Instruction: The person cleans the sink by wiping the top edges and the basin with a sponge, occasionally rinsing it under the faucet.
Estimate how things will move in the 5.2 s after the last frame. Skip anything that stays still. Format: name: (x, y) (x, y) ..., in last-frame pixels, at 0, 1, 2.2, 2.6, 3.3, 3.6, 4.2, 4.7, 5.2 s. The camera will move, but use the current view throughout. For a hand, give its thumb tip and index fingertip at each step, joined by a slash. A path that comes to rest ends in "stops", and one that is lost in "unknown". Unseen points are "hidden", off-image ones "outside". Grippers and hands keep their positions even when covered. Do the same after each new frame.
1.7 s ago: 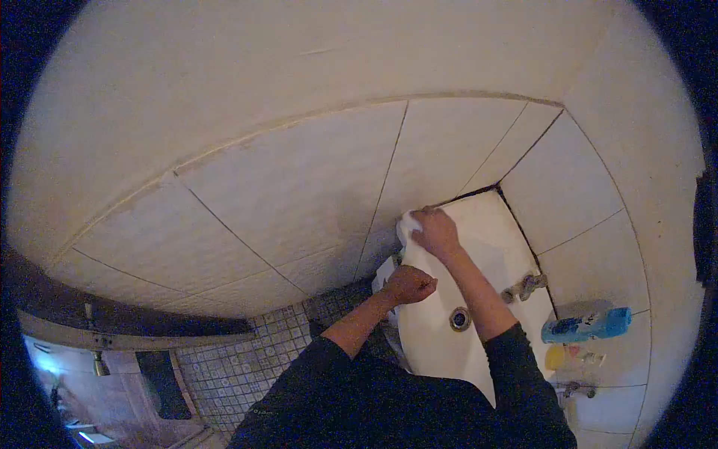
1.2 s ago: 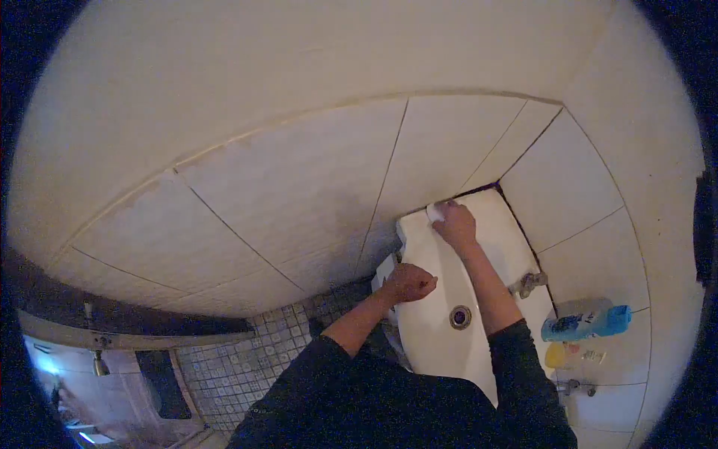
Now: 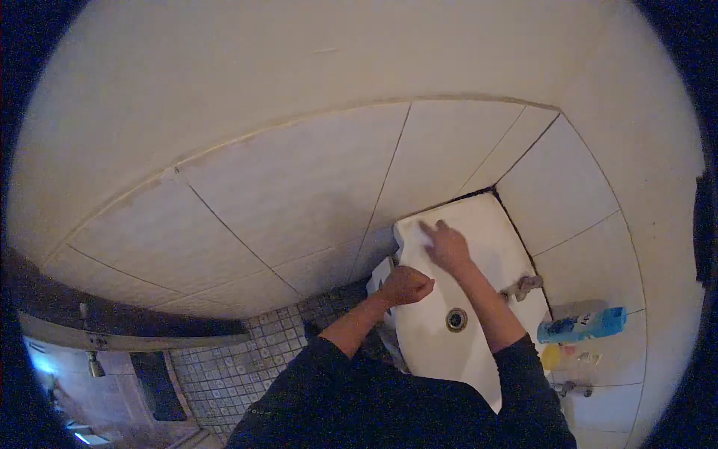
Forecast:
white sponge: (423, 235) (424, 238) (394, 251) (370, 254) (390, 237) (391, 233) (393, 234) (396, 251) (393, 238)
left hand: (432, 281)/(418, 286) (429, 285)/(416, 289) (397, 276)/(397, 276) (372, 256)/(367, 250) (396, 245)/(383, 235) (398, 238)/(383, 228) (397, 235)/(385, 232) (398, 245)/(390, 244) (397, 237)/(392, 240)
right hand: (427, 247)/(422, 219) (433, 253)/(419, 232) (402, 263)/(396, 236) (396, 301)/(403, 271) (400, 313)/(401, 293) (399, 313)/(400, 294) (399, 312)/(399, 292) (397, 311)/(399, 291) (402, 305)/(403, 288)

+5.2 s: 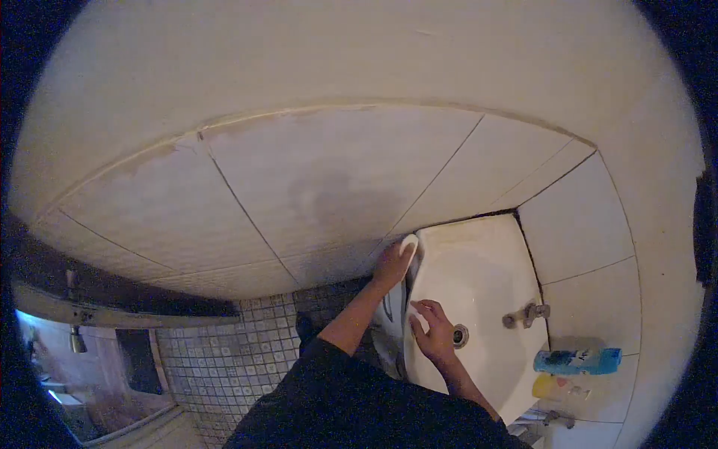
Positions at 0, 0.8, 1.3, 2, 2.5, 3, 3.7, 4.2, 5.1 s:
white sponge: (409, 246) (411, 264) (417, 244) (403, 277) (456, 270) (441, 257) (435, 270) (432, 269) (458, 241)
left hand: (415, 246)/(408, 247) (414, 256)/(406, 263) (423, 247)/(412, 234) (409, 283)/(400, 278) (438, 322)/(433, 315) (440, 322)/(423, 327) stops
right hand: (413, 319)/(416, 302) (417, 315)/(417, 303) (420, 305)/(417, 299) (422, 296)/(426, 280) (455, 280)/(464, 249) (439, 279)/(434, 250) (434, 279)/(435, 253) (439, 276)/(435, 252) (455, 251)/(459, 229)

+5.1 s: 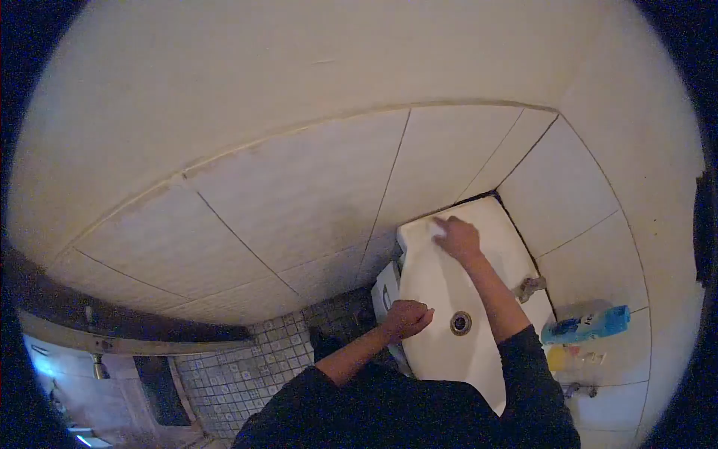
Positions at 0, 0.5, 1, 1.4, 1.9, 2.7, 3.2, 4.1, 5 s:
white sponge: (438, 229) (427, 232) (415, 232) (421, 224) (404, 235) (395, 244) (416, 232) (430, 221) (423, 232)
right hand: (436, 239)/(436, 218) (428, 240)/(427, 218) (421, 238)/(421, 216) (417, 237)/(420, 217) (407, 242)/(405, 220) (400, 247)/(404, 222) (420, 239)/(422, 219) (433, 232)/(433, 210) (436, 238)/(431, 219)

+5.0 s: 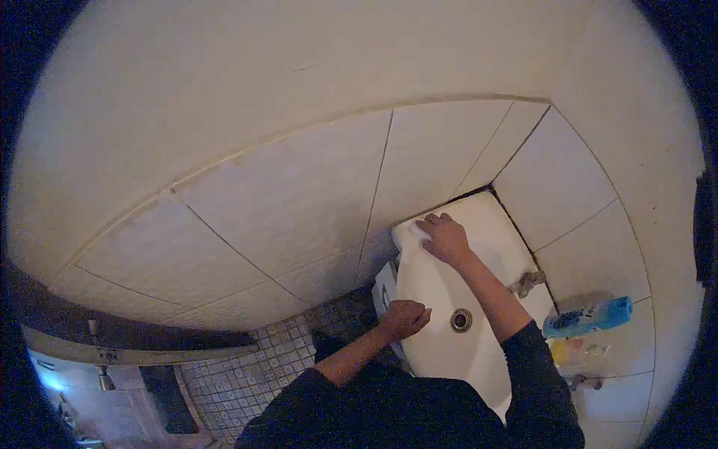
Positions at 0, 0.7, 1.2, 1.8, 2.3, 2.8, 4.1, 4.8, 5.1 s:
white sponge: (418, 231) (434, 223) (425, 257) (429, 264) (418, 253) (435, 231) (452, 212) (430, 220) (427, 219)
right hand: (432, 237)/(427, 218) (437, 232)/(437, 213) (423, 266)/(431, 246) (423, 274)/(434, 256) (415, 264)/(417, 239) (436, 240)/(435, 222) (452, 216)/(461, 206) (431, 226)/(434, 207) (427, 226)/(429, 208)

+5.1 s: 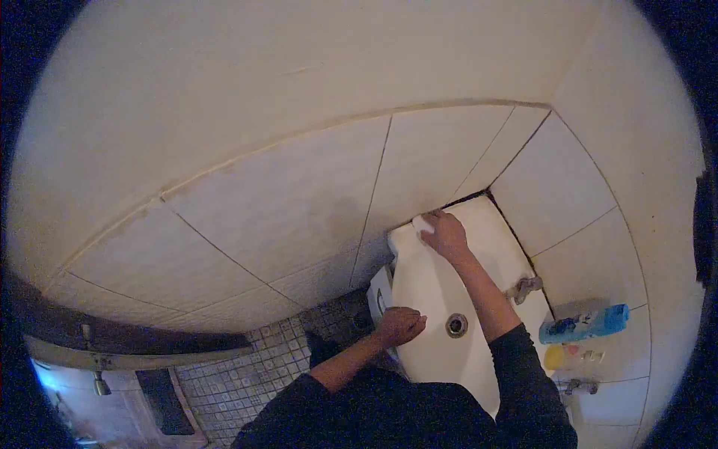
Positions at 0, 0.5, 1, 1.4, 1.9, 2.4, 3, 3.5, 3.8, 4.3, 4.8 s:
white sponge: (423, 224) (440, 215) (430, 218) (431, 220) (413, 236) (434, 229) (417, 233) (399, 238) (402, 241) stops
right hand: (423, 232)/(425, 213) (435, 225)/(442, 204) (427, 229)/(432, 207) (429, 228)/(437, 210) (414, 244)/(422, 225) (431, 235)/(435, 218) (425, 236)/(427, 220) (404, 243)/(402, 224) (411, 244)/(407, 226) (410, 245)/(403, 230) (414, 248)/(403, 235)

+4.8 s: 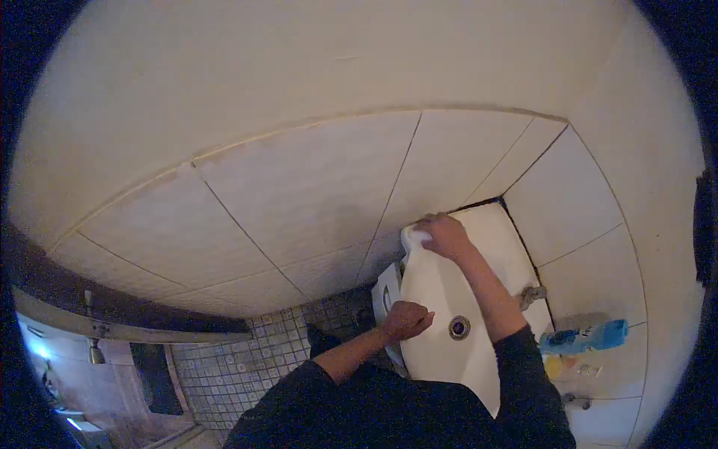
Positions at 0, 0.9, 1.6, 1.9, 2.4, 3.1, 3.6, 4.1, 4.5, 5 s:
white sponge: (420, 235) (457, 228) (459, 231) (471, 232) (431, 250) (427, 255) (468, 241) (446, 236) (456, 228) (438, 238)
right hand: (426, 246)/(417, 231) (452, 237)/(450, 220) (455, 238)/(461, 223) (468, 237)/(476, 225) (428, 259)/(437, 239) (434, 256)/(448, 239) (453, 247)/(466, 229) (451, 244)/(458, 223) (456, 238)/(459, 219) (446, 238)/(449, 219)

